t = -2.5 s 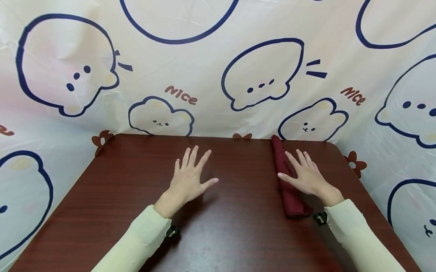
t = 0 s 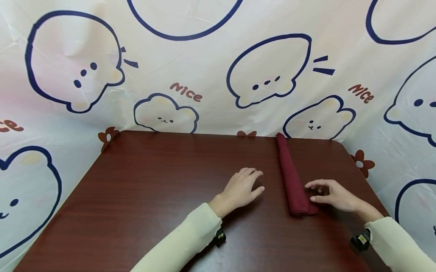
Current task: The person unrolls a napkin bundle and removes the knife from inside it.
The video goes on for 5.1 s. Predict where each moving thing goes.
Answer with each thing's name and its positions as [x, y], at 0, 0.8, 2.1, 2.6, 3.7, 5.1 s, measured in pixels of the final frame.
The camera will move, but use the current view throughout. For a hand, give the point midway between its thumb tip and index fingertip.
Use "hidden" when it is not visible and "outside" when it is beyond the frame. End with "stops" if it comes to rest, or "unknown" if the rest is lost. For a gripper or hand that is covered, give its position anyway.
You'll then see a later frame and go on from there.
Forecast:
dark red cloth napkin: [292, 180] [292, 180] [292, 180] [293, 179] [290, 181] [283, 183]
left hand: [258, 180] [261, 180] [286, 191] [299, 196] [292, 198] [280, 196]
right hand: [304, 193] [305, 204] stops

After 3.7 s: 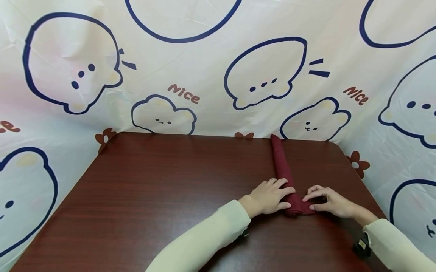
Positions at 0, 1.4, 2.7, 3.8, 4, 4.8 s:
dark red cloth napkin: [287, 181] [280, 184] [277, 186] [273, 186] stops
left hand: [289, 198] [277, 197] [281, 197] [271, 196] [269, 196] [268, 191]

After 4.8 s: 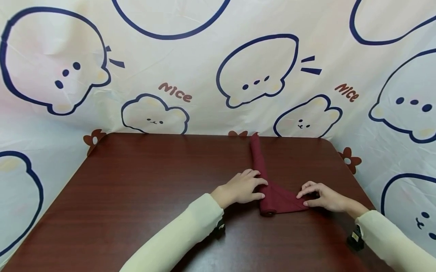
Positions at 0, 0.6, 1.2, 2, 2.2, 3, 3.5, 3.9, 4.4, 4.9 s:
dark red cloth napkin: [266, 184] [265, 184] [262, 185] [259, 185] [258, 185] [257, 185] stops
left hand: [262, 190] [268, 191] [261, 191] [252, 190] [248, 191] [245, 191] [248, 184] [261, 185] [255, 190] [248, 189]

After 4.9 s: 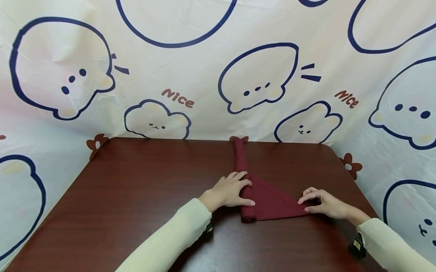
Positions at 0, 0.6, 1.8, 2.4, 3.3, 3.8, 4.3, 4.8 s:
dark red cloth napkin: [255, 190] [253, 190] [248, 190] stops
left hand: [249, 194] [242, 193] [229, 193] [229, 193] [231, 187] [242, 189] [242, 195] [237, 195]

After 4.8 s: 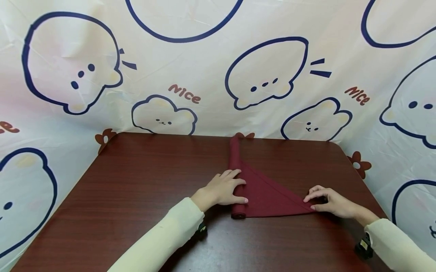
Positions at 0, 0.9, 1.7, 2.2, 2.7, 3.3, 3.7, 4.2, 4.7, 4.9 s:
dark red cloth napkin: [252, 187] [250, 186] [247, 187] [245, 186] [245, 186] [244, 186] [243, 186] stops
left hand: [242, 192] [235, 191] [224, 189] [217, 190] [220, 188] [229, 195] [223, 195] [217, 194] [214, 193] [212, 193]

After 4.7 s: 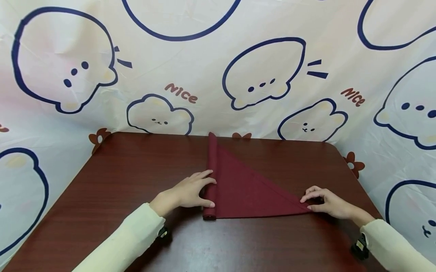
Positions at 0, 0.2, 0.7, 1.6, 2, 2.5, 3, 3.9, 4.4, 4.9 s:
left hand: [212, 194] [209, 194] [202, 194] [201, 194] [201, 193] [203, 191] [213, 185] [209, 191] [203, 190] [199, 189]

